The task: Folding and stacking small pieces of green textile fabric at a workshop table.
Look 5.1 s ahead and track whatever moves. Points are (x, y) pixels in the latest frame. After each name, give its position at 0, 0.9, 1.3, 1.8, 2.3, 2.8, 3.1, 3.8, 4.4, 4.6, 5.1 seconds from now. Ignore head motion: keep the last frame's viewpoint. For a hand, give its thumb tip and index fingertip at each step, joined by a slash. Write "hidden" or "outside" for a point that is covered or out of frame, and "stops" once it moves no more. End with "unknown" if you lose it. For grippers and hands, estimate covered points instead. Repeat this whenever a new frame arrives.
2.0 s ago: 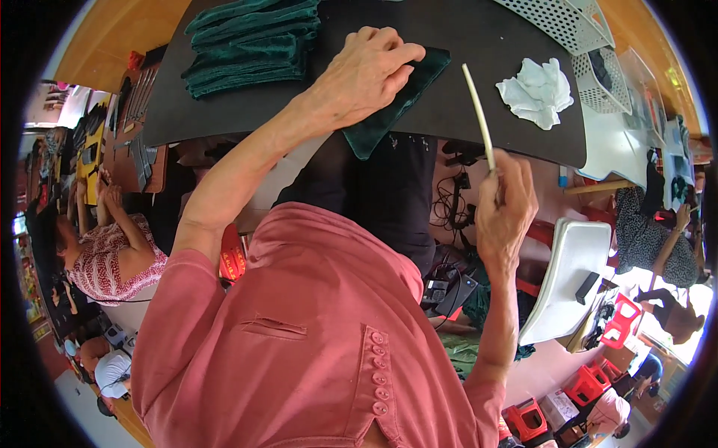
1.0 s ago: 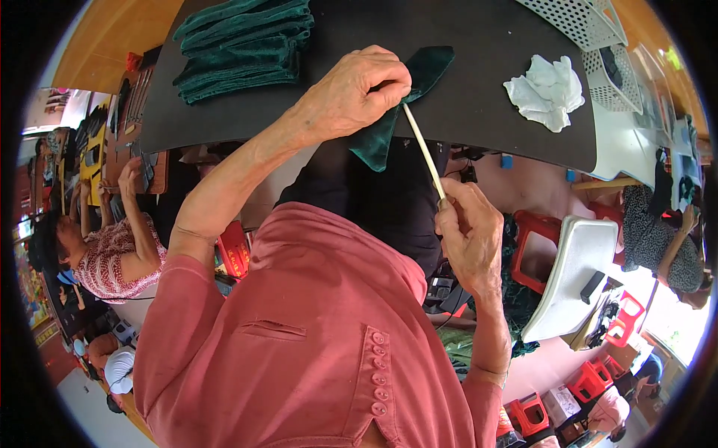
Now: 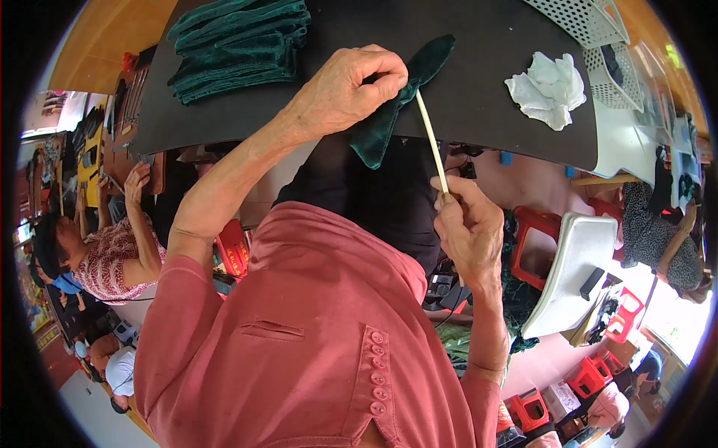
green velvet fabric piece: (402, 99) (418, 101) (408, 85) (434, 106) (450, 107) (437, 91) (439, 99) (440, 99) (427, 106) (428, 118) (416, 119)
wooden chopstick: (440, 168) (438, 166) (433, 166) (466, 136) (463, 137) (460, 139) (460, 139) (458, 139) (446, 145) (444, 151) (434, 154)
left hand: (401, 83)/(396, 84) (409, 109)/(410, 104) (395, 45)/(404, 37) (460, 135)/(414, 155) (464, 137)/(421, 153) (458, 103)/(424, 133) (453, 117)/(397, 142) (427, 99)/(410, 112) (415, 71)/(420, 88) (420, 92)/(426, 107) (422, 62)/(423, 64)
right hand: (444, 202)/(436, 189) (441, 184)/(430, 177) (440, 182)/(417, 178) (469, 146)/(470, 129) (469, 146)/(469, 132) (458, 147)/(463, 131) (457, 139)/(462, 126) (456, 145)/(451, 134) (444, 148)/(440, 135) (444, 153)/(430, 142) (434, 156)/(417, 144)

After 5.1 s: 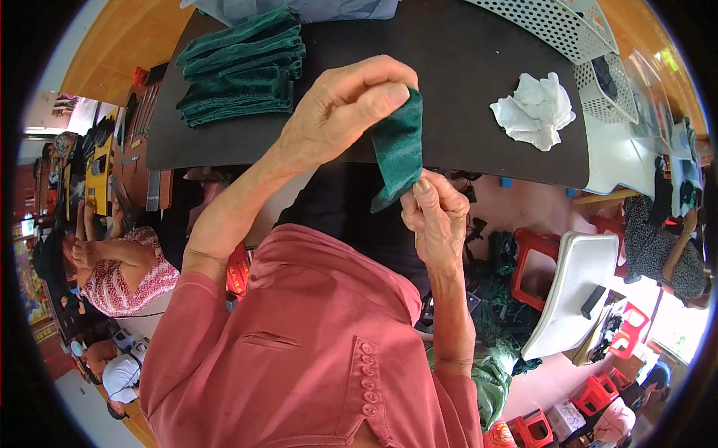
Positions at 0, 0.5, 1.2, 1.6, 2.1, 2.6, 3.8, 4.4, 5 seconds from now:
green velvet fabric piece: (398, 148) (393, 148) (414, 154) (437, 154) (445, 154) (440, 157) (442, 153) (449, 160) (441, 184)
wooden chopstick: (421, 180) (415, 179) (430, 180) (435, 184) (441, 181) (434, 182) hidden hidden hidden
left hand: (401, 94)/(405, 94) (401, 90)/(410, 96) (425, 114)/(428, 114) (457, 116)/(453, 123) (462, 112)/(459, 113) (467, 113)/(443, 137) (451, 129)/(415, 162) (452, 142)/(413, 160) (449, 164)/(401, 166)
right hand: (420, 182)/(405, 171) (413, 183)/(402, 173) (429, 186)/(427, 175) (433, 186)/(426, 176) (443, 180)/(422, 179) (438, 183)/(417, 173) (442, 181)/(446, 169) (451, 183)/(453, 174) (444, 188)/(435, 187)

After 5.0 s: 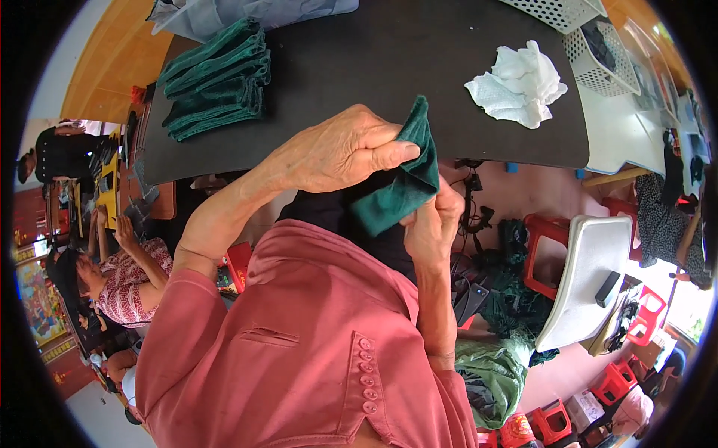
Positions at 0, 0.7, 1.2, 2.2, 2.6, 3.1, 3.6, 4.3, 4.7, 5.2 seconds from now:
green velvet fabric piece: (413, 174) (404, 159) (364, 174) (360, 146) (366, 126) (383, 160) (400, 163) (397, 150) (404, 150) (399, 146)
wooden chopstick: hidden hidden (375, 208) (394, 181) (406, 161) (406, 185) (420, 194) (410, 189) (417, 192) (424, 180)
left hand: (416, 151)/(372, 158) (383, 129)/(397, 127) (357, 149)/(336, 150) (339, 137)/(334, 149) (350, 98)/(336, 122) (421, 99)/(415, 117) (381, 141)/(425, 137) (387, 126)/(396, 142) (387, 123)/(414, 117) (400, 123)/(411, 123)
right hand: (424, 178)/(416, 178) (423, 178)/(411, 182) (377, 185)/(374, 221) (388, 179)/(377, 188) (405, 175)/(398, 175) (404, 194)/(403, 180) (408, 198)/(394, 207) (415, 196)/(387, 216) (422, 194)/(391, 214) (417, 185)/(396, 199)

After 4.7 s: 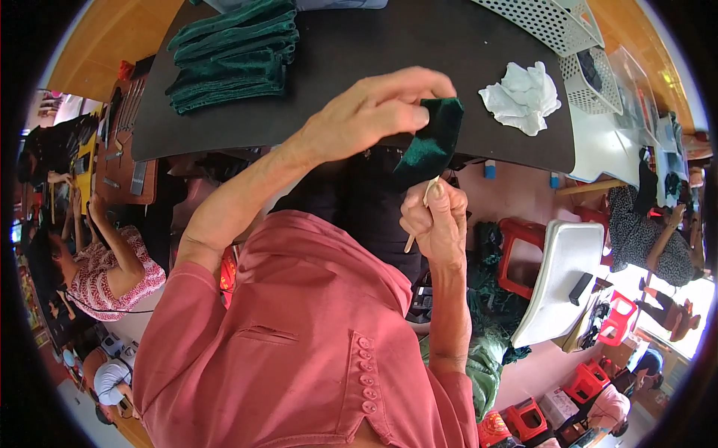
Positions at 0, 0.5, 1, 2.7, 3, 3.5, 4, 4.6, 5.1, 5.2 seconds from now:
green velvet fabric piece: (433, 141) (431, 137) (429, 143) (435, 163) (438, 144) (429, 148) (420, 145) stops
wooden chopstick: (433, 183) (439, 172) (437, 177) (403, 228) hidden hidden hidden hidden hidden hidden
left hand: (420, 115)/(445, 113) (438, 116)/(441, 118) (442, 117)/(444, 122) (438, 151)/(406, 155) (431, 133)/(430, 142) (399, 128)/(402, 133) (403, 136)/(385, 137) (408, 135)/(390, 134) (404, 140)/(389, 144) (402, 143)/(402, 142)
right hand: (439, 184)/(406, 202) (433, 176)/(408, 189) (432, 174)/(414, 186) (420, 179)/(408, 197) (434, 167)/(412, 185) (432, 169)/(437, 174) (409, 171)/(396, 188) (425, 164)/(398, 180) (411, 169)/(392, 181) (421, 167)/(406, 175)

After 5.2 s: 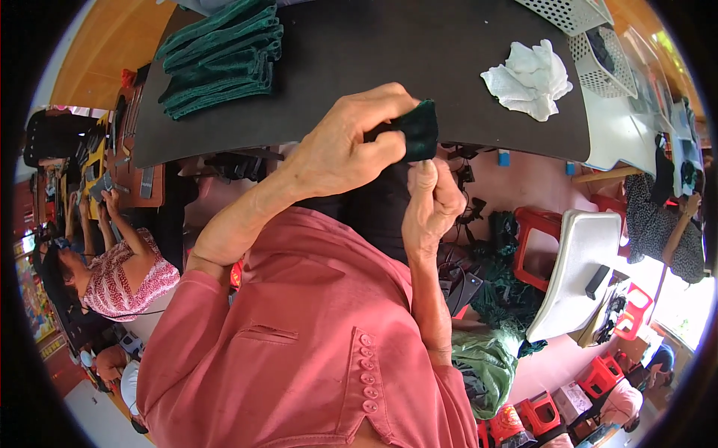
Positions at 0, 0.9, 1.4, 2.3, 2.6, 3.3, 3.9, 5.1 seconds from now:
green velvet fabric piece: (417, 132) (421, 141) (423, 154) (422, 145) (427, 148) (425, 164) (446, 168) (429, 148)
wooden chopstick: hidden hidden hidden hidden (415, 181) (417, 195) (419, 210) (393, 238)
left hand: (396, 134)/(396, 133) (397, 140)/(446, 95) (405, 131)/(419, 110) (417, 126)/(430, 122) (419, 134)/(427, 136) (429, 150)/(430, 140) (411, 167)/(417, 154) (416, 155)/(440, 149)
right hand: (421, 159)/(406, 167) (404, 172)/(389, 197) (410, 174)/(409, 178) (410, 176)/(407, 181) (419, 174)/(413, 188) (420, 187)/(403, 182) (438, 200)/(410, 209) (425, 186)/(401, 200)

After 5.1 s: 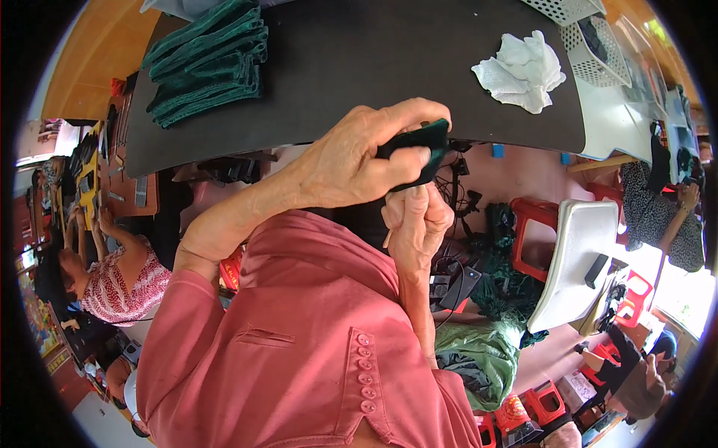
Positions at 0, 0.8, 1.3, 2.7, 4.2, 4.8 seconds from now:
green velvet fabric piece: (421, 146) (426, 156) (430, 156) (419, 150) (367, 138) (357, 168)
wooden chopstick: (388, 237) hidden hidden (496, 144) (480, 137) (487, 102)
left hand: (407, 154)/(431, 146) (406, 161)/(386, 160) (402, 163)/(392, 160) (413, 129)/(424, 130) (391, 79)/(404, 105) (407, 92)/(430, 126)
right hand: (418, 184)/(395, 199) (427, 179)/(416, 189) (432, 176)/(430, 182) (448, 133)/(450, 121) (468, 118)/(441, 111) (435, 107)/(439, 73)

